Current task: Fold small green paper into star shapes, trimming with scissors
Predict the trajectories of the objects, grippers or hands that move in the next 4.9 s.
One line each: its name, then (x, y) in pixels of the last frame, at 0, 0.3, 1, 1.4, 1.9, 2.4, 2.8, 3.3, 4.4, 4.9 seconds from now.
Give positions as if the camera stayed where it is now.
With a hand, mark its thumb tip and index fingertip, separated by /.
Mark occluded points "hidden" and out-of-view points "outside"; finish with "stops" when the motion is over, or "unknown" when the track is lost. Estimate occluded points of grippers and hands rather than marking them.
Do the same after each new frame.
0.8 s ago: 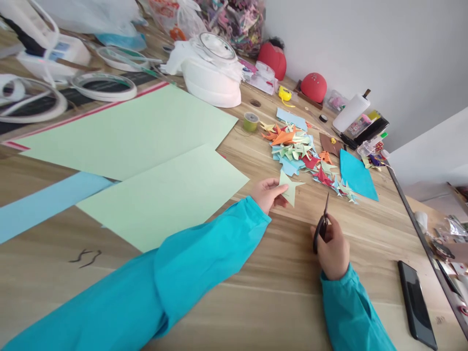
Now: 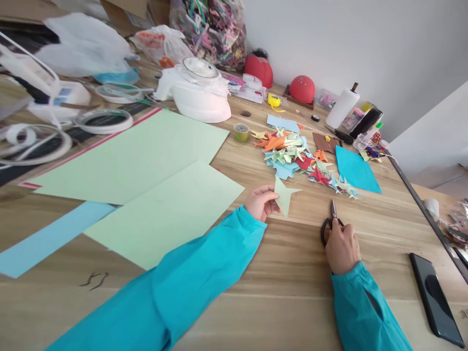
small green paper star: (284, 195) (290, 198) (302, 214) (298, 217) (297, 216) (300, 216) (300, 216) (299, 213) (295, 213) (293, 213)
black scissors: (331, 222) (330, 213) (336, 225) stops
left hand: (280, 195)/(282, 193) (287, 202)/(287, 189) (287, 211)/(287, 206) (297, 224)/(288, 217) (291, 210)/(287, 214) (288, 207)/(280, 206) (288, 213)/(289, 210) (292, 223)/(296, 219) (294, 217)/(288, 219) (296, 217)/(286, 220)
right hand: (334, 231)/(335, 220) (320, 225)/(324, 208) (305, 212)/(307, 212) (298, 215)/(299, 217) (297, 214)/(298, 218) (301, 213)/(302, 216) (301, 215)/(302, 215) (301, 215)/(301, 206) (295, 220)/(292, 217) (293, 221)/(290, 216)

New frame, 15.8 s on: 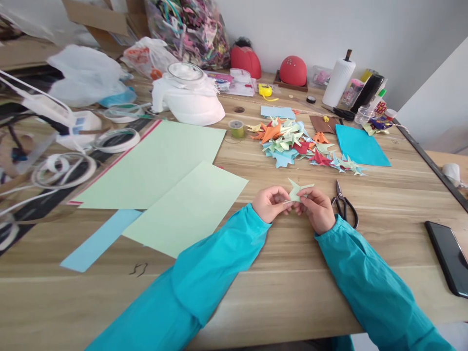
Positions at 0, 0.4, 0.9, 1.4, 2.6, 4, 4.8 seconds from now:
right hand: (300, 198)/(298, 195) (297, 199)/(296, 198) (296, 201)/(294, 199) (296, 202)/(294, 198) (296, 202)/(293, 199) (293, 204)/(290, 198) (292, 205)/(289, 198)

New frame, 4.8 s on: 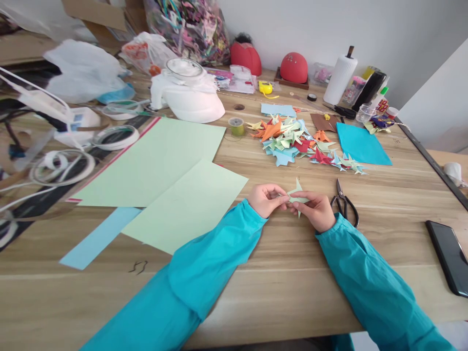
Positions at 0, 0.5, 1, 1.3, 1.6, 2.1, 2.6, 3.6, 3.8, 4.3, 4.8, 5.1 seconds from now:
left hand: (294, 198)/(288, 198) (295, 200)/(289, 199) (295, 200)/(277, 192) (292, 198)/(275, 192) (296, 204)/(279, 194) (295, 203)/(280, 193) (296, 204)/(282, 194) (296, 202)/(284, 193) (298, 206)/(287, 193) (299, 206)/(295, 197) (293, 201)/(295, 192) (295, 203)/(295, 190)

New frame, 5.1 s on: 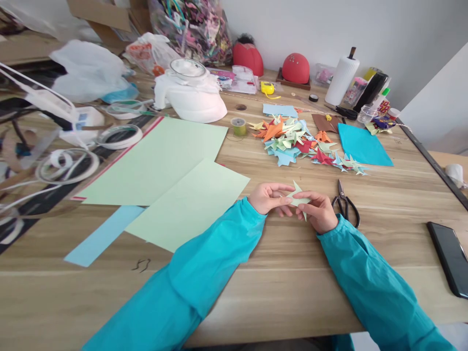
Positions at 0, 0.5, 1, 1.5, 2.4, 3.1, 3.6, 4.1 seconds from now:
left hand: (297, 203)/(296, 191) (298, 206)/(295, 194) (294, 204)/(297, 190) (300, 210)/(297, 194) (291, 185)/(290, 177) (299, 208)/(293, 181) (296, 211)/(299, 194) (294, 207)/(296, 204)
right hand: (298, 206)/(295, 198) (294, 209)/(294, 199) (297, 208)/(295, 198) (294, 209)/(292, 200) (301, 198)/(297, 190) (297, 203)/(295, 187) (306, 199)/(302, 191) (299, 201)/(301, 180)

